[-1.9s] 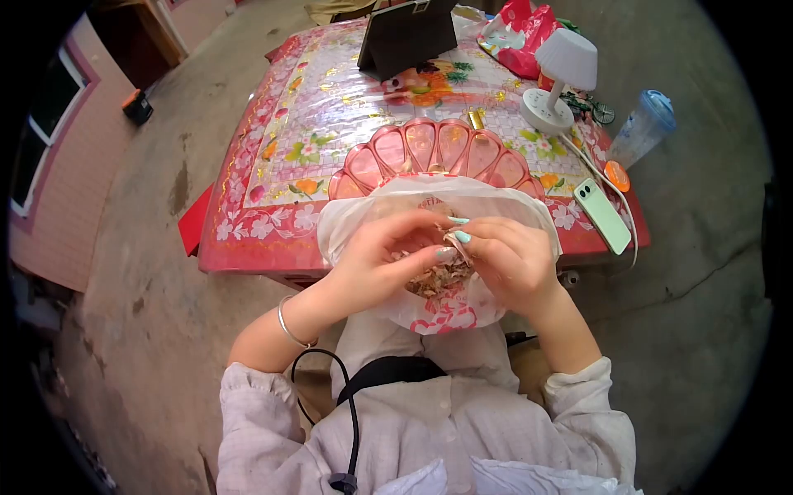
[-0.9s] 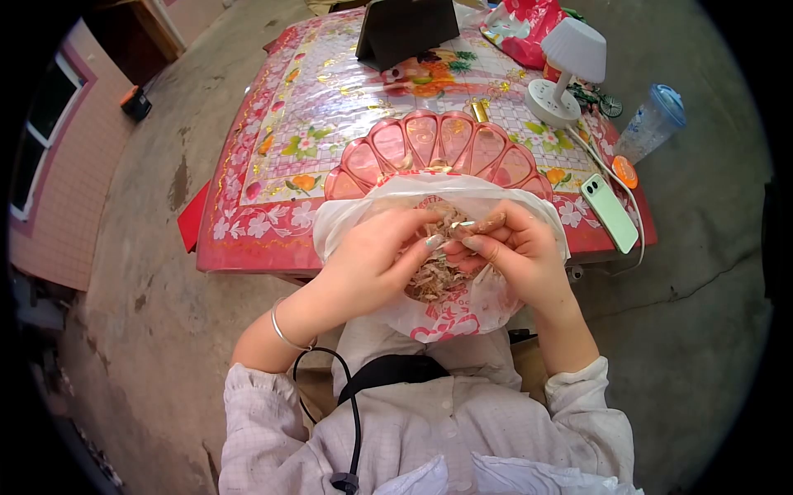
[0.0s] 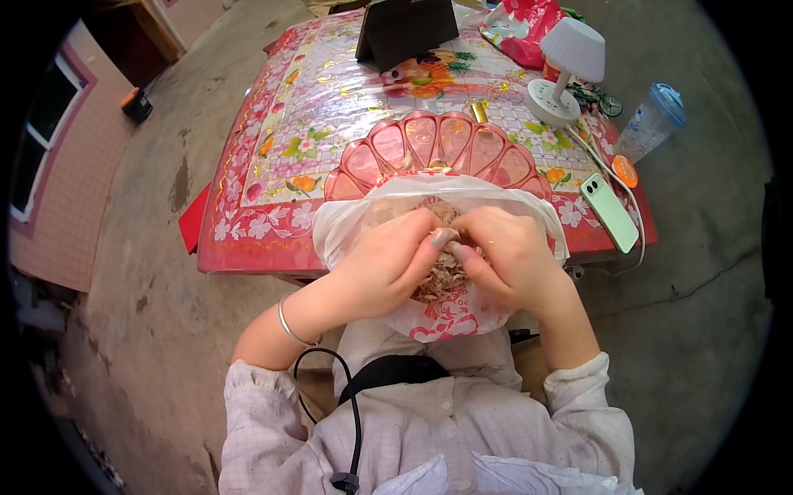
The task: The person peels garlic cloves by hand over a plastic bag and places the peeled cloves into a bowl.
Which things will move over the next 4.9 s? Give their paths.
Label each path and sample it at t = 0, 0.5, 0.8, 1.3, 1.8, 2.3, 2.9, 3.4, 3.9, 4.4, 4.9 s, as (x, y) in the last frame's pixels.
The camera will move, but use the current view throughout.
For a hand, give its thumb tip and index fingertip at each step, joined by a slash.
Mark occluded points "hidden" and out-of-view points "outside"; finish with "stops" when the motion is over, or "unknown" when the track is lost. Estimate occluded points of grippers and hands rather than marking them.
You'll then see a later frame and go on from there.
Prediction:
garlic clove: (449, 239) (454, 241) (450, 265) hidden hidden hidden (464, 274) (462, 251) (459, 230) (452, 241) (450, 242)
left hand: (435, 235)/(436, 227) (452, 250)/(439, 228) (454, 273)/(437, 256) outside/(435, 475) outside (461, 321)/(451, 300) (445, 267)/(446, 251) (435, 245)/(445, 237) (427, 237)/(447, 204) (443, 255)/(448, 237) (430, 254)/(446, 232)
right hand: (459, 241)/(464, 229) (470, 240)/(470, 252) (465, 260)/(462, 274) (483, 251)/(487, 264) (469, 267)/(470, 270) (491, 264)/(487, 273) (481, 272)/(457, 288) (470, 242)/(467, 265) (475, 217)/(449, 239) (465, 245)/(459, 255) (453, 256)/(464, 247)

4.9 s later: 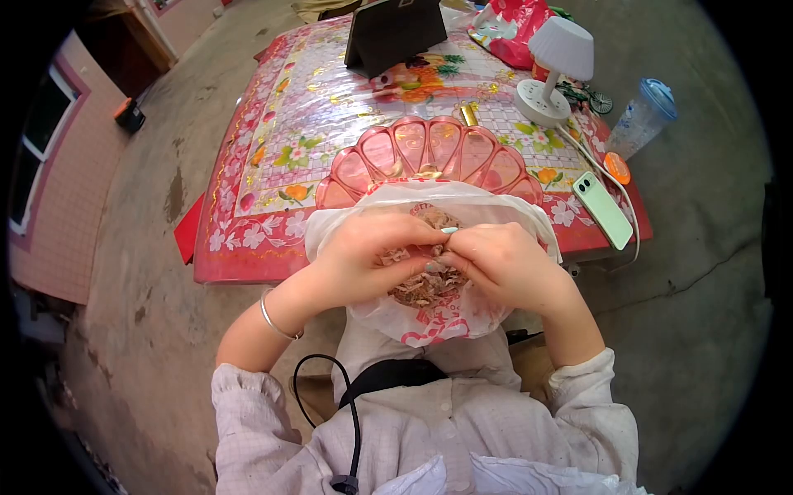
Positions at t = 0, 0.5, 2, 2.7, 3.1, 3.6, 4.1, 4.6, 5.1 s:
garlic clove: (441, 247) (433, 238) hidden (436, 259) (435, 251) (419, 237) (438, 239) (447, 244) (450, 240)
left hand: (422, 260)/(437, 238) (412, 243)/(424, 224) (411, 251)/(417, 235) (413, 271)/(413, 266) (425, 271)/(415, 213) (395, 240)/(370, 206) (411, 261)/(398, 262) (422, 256)/(395, 226) (434, 248)/(444, 236)
right hand: (445, 261)/(455, 252) (452, 252)/(442, 233) (437, 265)/(447, 265) (445, 250)/(445, 270) (452, 250)/(440, 265) (452, 254)/(454, 250) (447, 234)/(441, 247) (470, 236)/(450, 247) (455, 244)/(446, 250)

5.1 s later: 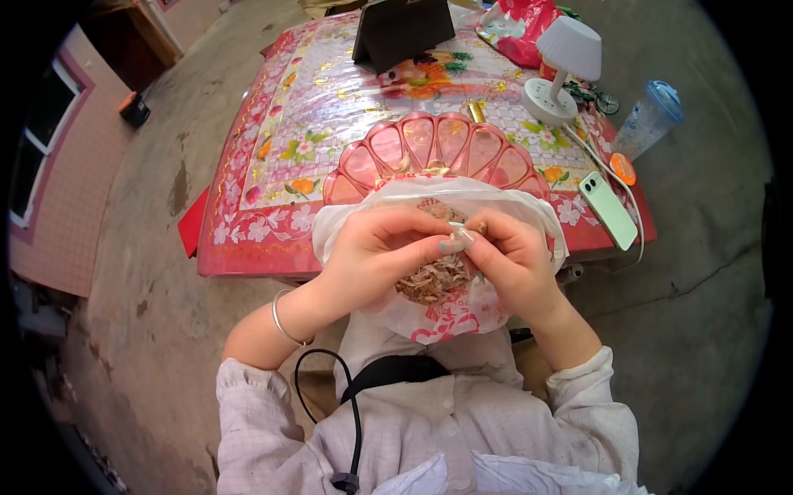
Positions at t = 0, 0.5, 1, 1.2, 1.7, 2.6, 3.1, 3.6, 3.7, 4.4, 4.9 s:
garlic clove: (460, 235) (455, 237) (430, 229) (430, 231) (443, 239) (453, 246) (451, 245) (443, 232) (437, 224) (456, 231) (442, 228)
left hand: (443, 242)/(454, 231) (443, 244)/(459, 218) (415, 225)/(429, 208) (414, 223)/(426, 208) (432, 234)/(442, 221) (444, 260)/(448, 229) (440, 247)/(449, 237) (434, 226)/(433, 236) (427, 222)/(423, 236) (443, 242)/(454, 221) (428, 241)/(433, 215)
right hand: (465, 239)/(455, 245) (469, 228)/(457, 239) (476, 242)/(483, 242) (477, 240)/(476, 221) (458, 251)/(457, 248) (467, 237)/(463, 251) (464, 246)/(468, 268) (462, 255)/(464, 271) (466, 258)/(465, 268) (468, 235)/(466, 218) (473, 237)/(473, 234)

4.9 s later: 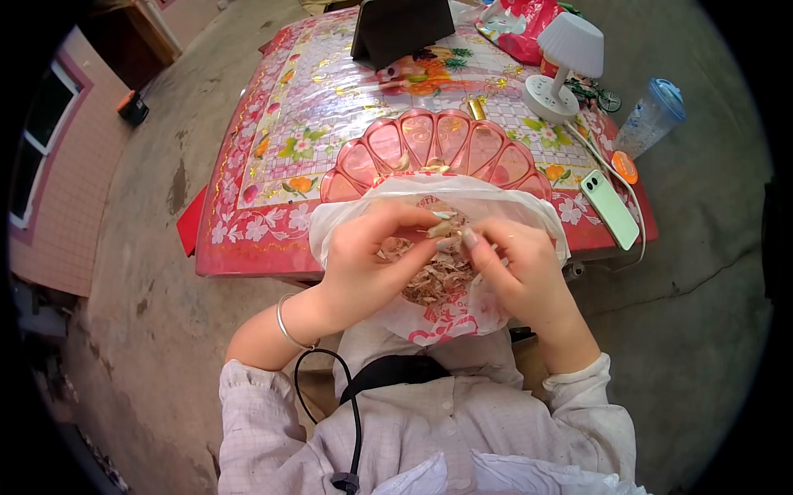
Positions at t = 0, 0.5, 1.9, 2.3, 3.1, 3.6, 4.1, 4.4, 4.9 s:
garlic clove: (441, 229) (449, 250) (454, 262) (448, 248) (445, 236) (442, 232) stops
left hand: (427, 243)/(432, 216) (443, 265)/(452, 236) (441, 273)/(447, 249) (436, 264)/(442, 239) (430, 246)/(434, 230) (428, 240)/(429, 224) (427, 239)/(424, 220) stops
right hand: (473, 238)/(474, 236) (469, 257)/(461, 262) (462, 257)/(451, 272) (468, 240)/(460, 267) (455, 231)/(444, 258) (457, 225)/(450, 252) (451, 232)/(444, 254) (453, 226)/(443, 249) (456, 229)/(450, 254)

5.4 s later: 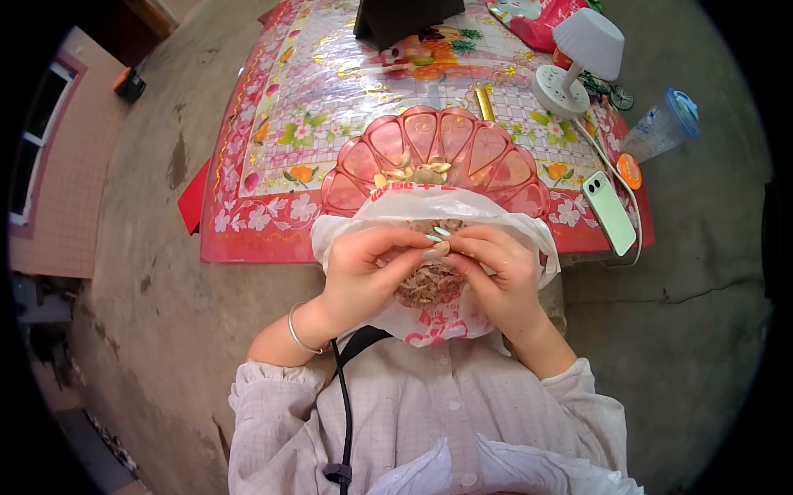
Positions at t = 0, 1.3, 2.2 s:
garlic clove: (440, 247) (456, 259) (444, 266)
left hand: (420, 252)/(426, 236) (433, 270)/(446, 236) (438, 285)/(441, 248)
right hand: (452, 257)/(453, 237) (466, 264)/(457, 244) (459, 268)/(454, 255)

